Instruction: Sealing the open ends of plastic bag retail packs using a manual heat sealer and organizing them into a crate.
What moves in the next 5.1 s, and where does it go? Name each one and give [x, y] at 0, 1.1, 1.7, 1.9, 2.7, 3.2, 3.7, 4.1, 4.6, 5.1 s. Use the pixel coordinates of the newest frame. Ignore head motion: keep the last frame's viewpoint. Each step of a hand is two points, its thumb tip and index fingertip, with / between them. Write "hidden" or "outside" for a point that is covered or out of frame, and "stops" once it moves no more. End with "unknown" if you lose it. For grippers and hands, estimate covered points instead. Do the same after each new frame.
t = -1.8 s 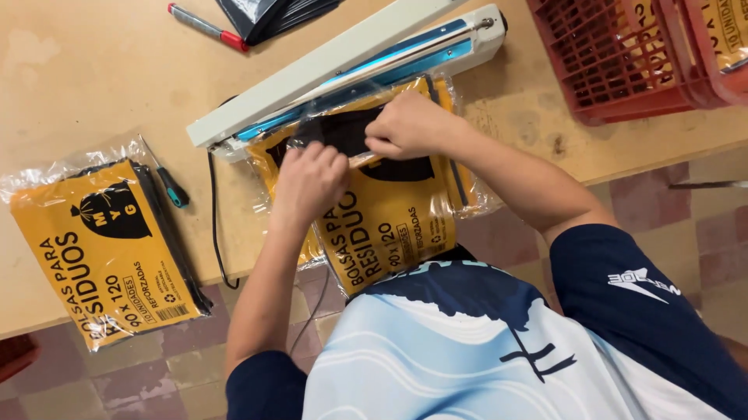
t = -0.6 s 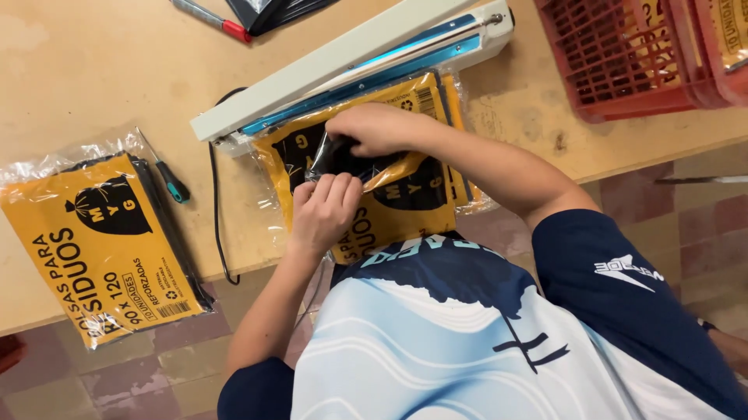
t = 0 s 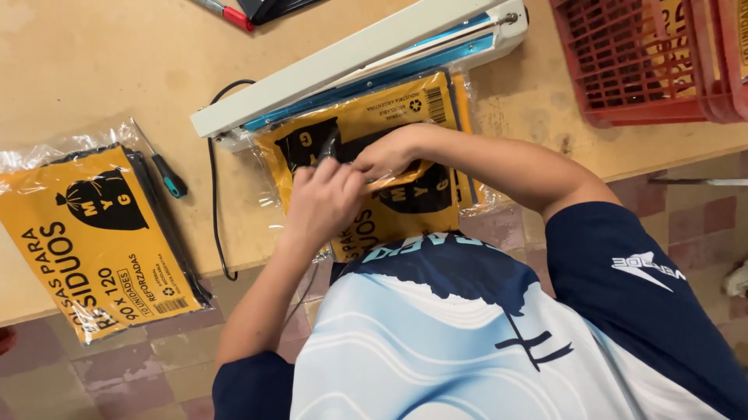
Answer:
yellow pack of garbage bags: [388, 210] [385, 205] [375, 197] [374, 197] [377, 197] [376, 197] [377, 193] [378, 179] [378, 175] [376, 182]
left hand: [357, 180]/[352, 179] [326, 154]/[317, 140] [290, 152]/[291, 146] [280, 148]/[290, 148] [297, 154]/[285, 147] [292, 162]/[297, 163] [289, 168]/[296, 172] [281, 135]/[284, 131] [272, 126]/[276, 117] [271, 130]/[265, 127]
right hand: [357, 179]/[358, 189] [425, 104]/[426, 104] [422, 109]/[436, 110] [421, 110]/[428, 109] [422, 107]/[432, 110] [434, 112]/[432, 107] [433, 104]/[432, 107] [424, 66]/[423, 74] [422, 54]/[417, 58] [388, 69]/[395, 85]

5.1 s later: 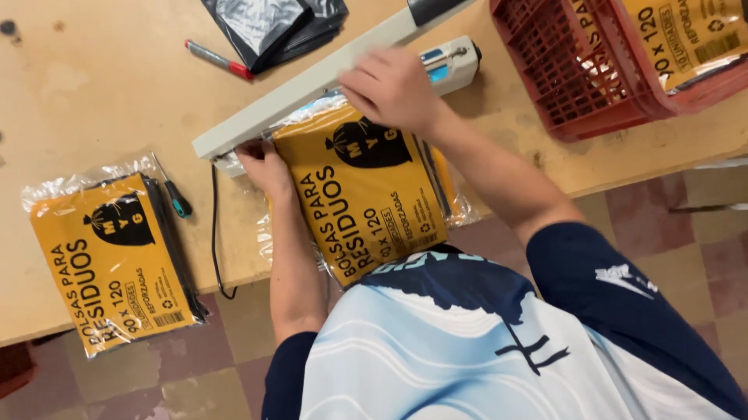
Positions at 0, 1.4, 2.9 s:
yellow pack of garbage bags: [360, 189] [358, 180] [276, 282]
left hand: [263, 143]/[259, 140] [308, 168]/[298, 176] [254, 291]/[228, 286]
right hand: [341, 69]/[351, 84] [331, 75]/[358, 73] [255, 275]/[290, 247]

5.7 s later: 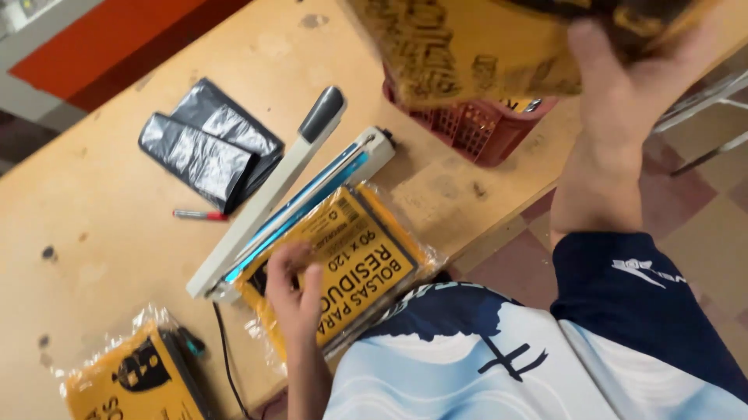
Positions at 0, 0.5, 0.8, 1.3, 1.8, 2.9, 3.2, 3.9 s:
yellow pack of garbage bags: [514, 41] hidden hidden hidden hidden hidden hidden outside
yellow pack of garbage bags: [333, 268] [335, 273] [335, 287] [339, 288] [344, 274] [346, 278] [346, 273] [335, 275]
left hand: [312, 261]/[302, 248] [268, 289]/[266, 281] [253, 287]/[257, 287] [245, 275]/[257, 276] [247, 270]/[245, 273] [247, 272]/[244, 280] [249, 267]/[244, 277] [272, 266]/[269, 275]
right hand: [570, 16]/outside [340, 230]/[339, 214] [321, 220]/[324, 217] [325, 203]/[327, 203] [323, 182]/[326, 183] [240, 194]/[264, 189] [275, 189]/[297, 184] [266, 199]/[300, 183]

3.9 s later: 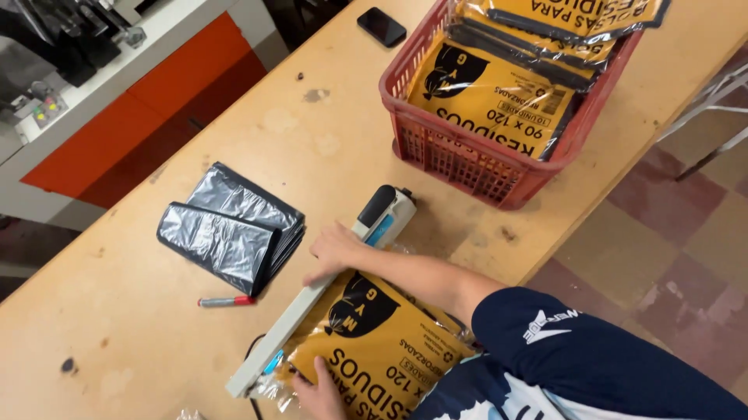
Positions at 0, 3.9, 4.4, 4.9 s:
right hand: [299, 284]/[331, 261] [368, 370]/[392, 352] [479, 179]/[492, 180] [481, 105]/[506, 85]

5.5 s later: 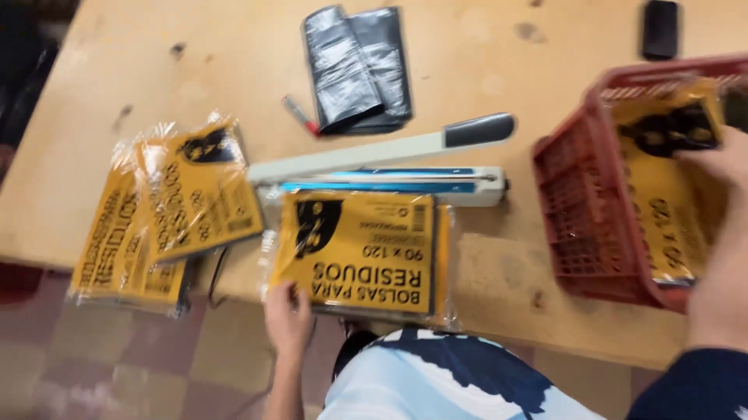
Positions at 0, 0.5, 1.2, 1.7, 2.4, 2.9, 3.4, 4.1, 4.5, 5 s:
yellow pack of garbage bags: [356, 253] [356, 253] [351, 269] [363, 267] [360, 263] [363, 270] [362, 262] [358, 257] [351, 250] [352, 260]
left hand: [300, 291]/[294, 286] [348, 279]/[342, 271] [322, 239]/[313, 230] [314, 193]/[317, 193] [308, 196]/[307, 193] [304, 196]/[298, 191] [303, 195]/[295, 199] [322, 219]/[314, 221] [322, 217]/[313, 225] [325, 216]/[308, 216]
right hand: [690, 158]/[700, 146] [641, 239]/[684, 221] [397, 217]/[416, 206] [432, 199]/[429, 197] [427, 189]/[429, 189] [399, 170]/[398, 167] [374, 155]/[396, 165] [370, 163]/[399, 170] [364, 161]/[401, 168] [373, 155]/[392, 157]

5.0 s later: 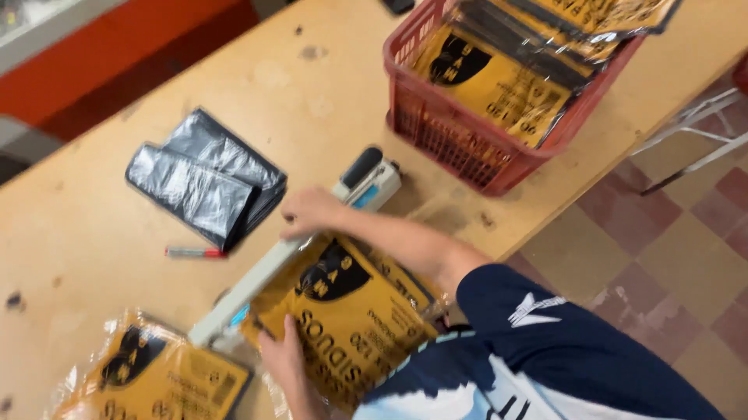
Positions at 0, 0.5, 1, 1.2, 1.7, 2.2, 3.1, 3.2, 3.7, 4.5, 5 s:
yellow pack of garbage bags: [158, 379] [158, 379] [158, 379] [158, 379] [158, 379] [158, 379] outside outside outside outside outside
yellow pack of garbage bags: [339, 321] [345, 337] [313, 400] outside outside outside outside outside outside outside outside
white manual heat sealer with lever arm: [292, 245] [316, 218] stops
left hand: [286, 310]/[273, 322] [301, 354]/[293, 360] [283, 417]/outside outside outside outside outside outside outside outside outside
right hand: [280, 230]/[296, 217] [298, 286]/[290, 266] [278, 380]/[294, 355] outside/[271, 407] [140, 413]/[126, 391] [150, 367]/[155, 358] [134, 419]/[144, 399] outside outside outside outside

